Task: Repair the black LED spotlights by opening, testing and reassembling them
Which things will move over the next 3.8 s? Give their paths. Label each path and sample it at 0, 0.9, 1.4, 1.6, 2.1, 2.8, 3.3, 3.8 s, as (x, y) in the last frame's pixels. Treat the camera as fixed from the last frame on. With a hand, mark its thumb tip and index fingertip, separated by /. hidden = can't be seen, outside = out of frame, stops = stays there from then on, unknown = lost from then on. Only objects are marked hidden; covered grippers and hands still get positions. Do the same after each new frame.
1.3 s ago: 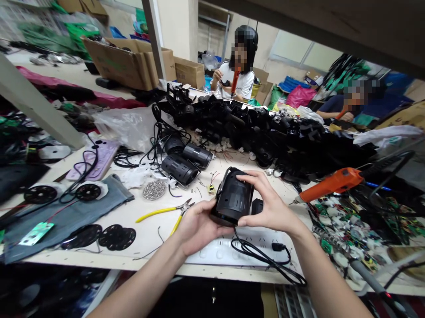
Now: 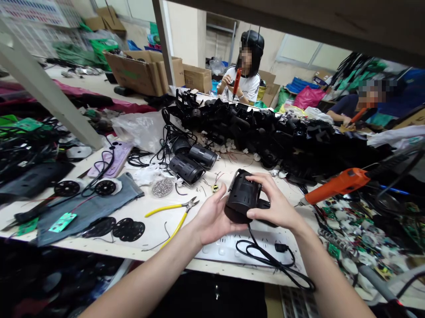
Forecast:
black LED spotlight with power cord: (239, 201) (236, 201) (237, 200) (237, 200) (236, 202) (241, 216) (242, 210) (236, 242)
black spotlight housing cover: (244, 195) (240, 197) (241, 195) (241, 197) (239, 198) (244, 213) (243, 207) (238, 239)
left hand: (228, 182)/(247, 195) (229, 184)/(244, 192) (227, 184)/(244, 192) (229, 185)/(245, 192) (242, 207)/(239, 194) (245, 231)/(242, 197) (245, 210)/(244, 207) (239, 235)/(240, 241)
right hand: (245, 213)/(246, 179) (240, 219)/(242, 184) (240, 216)/(243, 183) (241, 218)/(242, 185) (239, 229)/(240, 190) (251, 200)/(245, 193) (249, 188)/(249, 199) (306, 243)/(298, 239)

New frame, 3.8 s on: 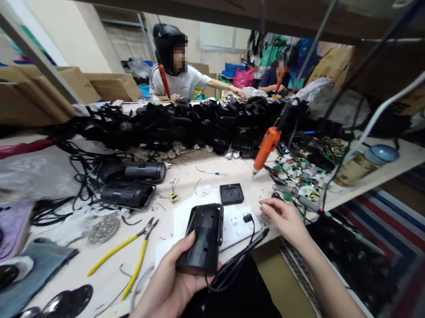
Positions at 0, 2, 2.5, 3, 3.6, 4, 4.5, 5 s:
black LED spotlight with power cord: (201, 240) (257, 293) (258, 287) (261, 290) (260, 292) (260, 291) (259, 298) (223, 313)
left hand: (199, 233)/(208, 236) (263, 274)/(264, 292) (261, 269)/(266, 292) (268, 269)/(272, 292) (268, 269)/(270, 290) (267, 269)/(271, 293) (263, 272)/(268, 304) (228, 274)/(233, 288)
right hand: (262, 205)/(258, 204) (268, 280)/(269, 271) (271, 278)/(270, 262) (273, 278)/(270, 266) (272, 278)/(270, 267) (273, 278)/(269, 267) (276, 286)/(275, 274) (266, 247)/(263, 252)

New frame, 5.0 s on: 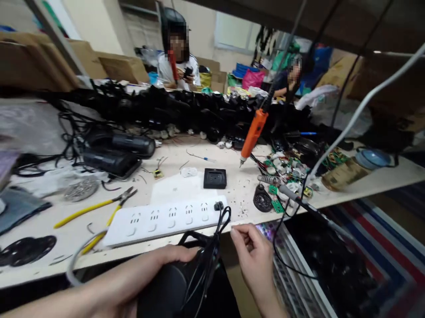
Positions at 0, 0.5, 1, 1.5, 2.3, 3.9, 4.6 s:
black LED spotlight with power cord: (174, 281) (170, 174) (167, 169) (162, 166) (163, 167) (159, 171) (160, 170)
orange electric screwdriver: (254, 134) (254, 134) (254, 134) (254, 134) (247, 129) (197, 162) (194, 136)
left hand: (189, 246)/(192, 261) (181, 175)/(170, 165) (176, 179)/(175, 177) (173, 185)/(178, 171) (173, 186)/(186, 172) (173, 190)/(186, 173) (174, 193)/(188, 175)
right hand: (236, 229)/(232, 235) (222, 212)/(227, 221) (225, 204)/(230, 212) (187, 168)/(193, 170) (226, 133)/(239, 129) (190, 152)/(166, 167) (197, 131)/(173, 140)

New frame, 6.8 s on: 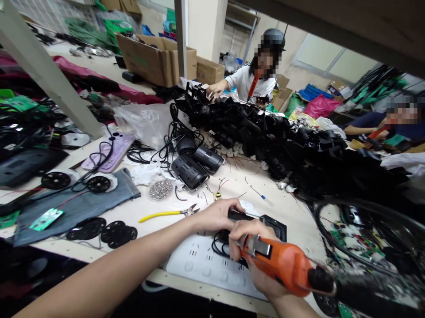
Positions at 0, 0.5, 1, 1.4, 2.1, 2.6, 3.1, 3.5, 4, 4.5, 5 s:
black LED spotlight with power cord: (234, 221) (231, 227) (231, 227) (231, 227) (231, 227) (238, 230) (237, 226) (250, 228) (255, 231) stops
orange electric screwdriver: (278, 260) (279, 246) (283, 244) (292, 249) (291, 240) (298, 207) (273, 206) (339, 211) (336, 205) stops
left hand: (241, 229)/(243, 215) (206, 191)/(207, 198) (206, 197)/(205, 203) (232, 208)/(231, 208) (236, 224)/(239, 215) (235, 238)/(237, 216) (235, 233)/(233, 218) (236, 235)/(238, 214) (243, 240)/(239, 213) (240, 235)/(237, 206) (236, 235)/(249, 210)
right hand: (286, 261)/(235, 237) (313, 277)/(237, 227) (326, 284)/(240, 227) (312, 276)/(245, 226) (334, 274)/(249, 222) (334, 230)/(260, 193) (293, 217)/(242, 194) (375, 233)/(305, 193) (294, 273)/(285, 261) (278, 292)/(272, 271) (276, 288)/(273, 272)

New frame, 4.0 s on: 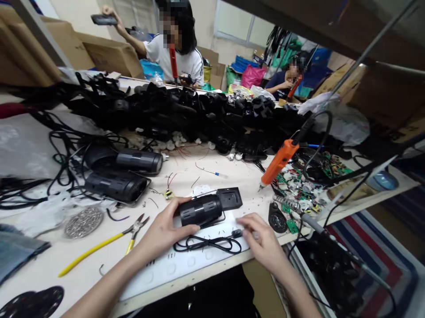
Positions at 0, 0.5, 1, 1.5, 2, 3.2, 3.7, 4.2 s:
black LED spotlight with power cord: (201, 211) (201, 211) (205, 210) (205, 208) (295, 305) (305, 310) (256, 273) (206, 234)
left hand: (198, 223)/(191, 202) (196, 220)/(189, 196) (193, 223)/(202, 194) (197, 228)/(192, 190) (271, 313)/(284, 255) (286, 313)/(299, 286) unknown
right hand: (248, 224)/(240, 219) (244, 244)/(234, 232) (241, 243)/(235, 233) (241, 241)/(234, 232) (292, 300)/(280, 284) (282, 299)/(274, 289) (260, 251)/(262, 244) (241, 235)/(236, 237)

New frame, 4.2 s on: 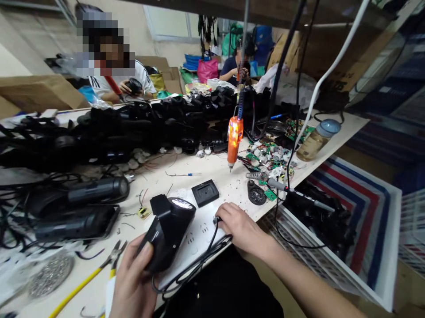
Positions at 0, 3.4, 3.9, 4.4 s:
black LED spotlight with power cord: (76, 223) outside outside (130, 198)

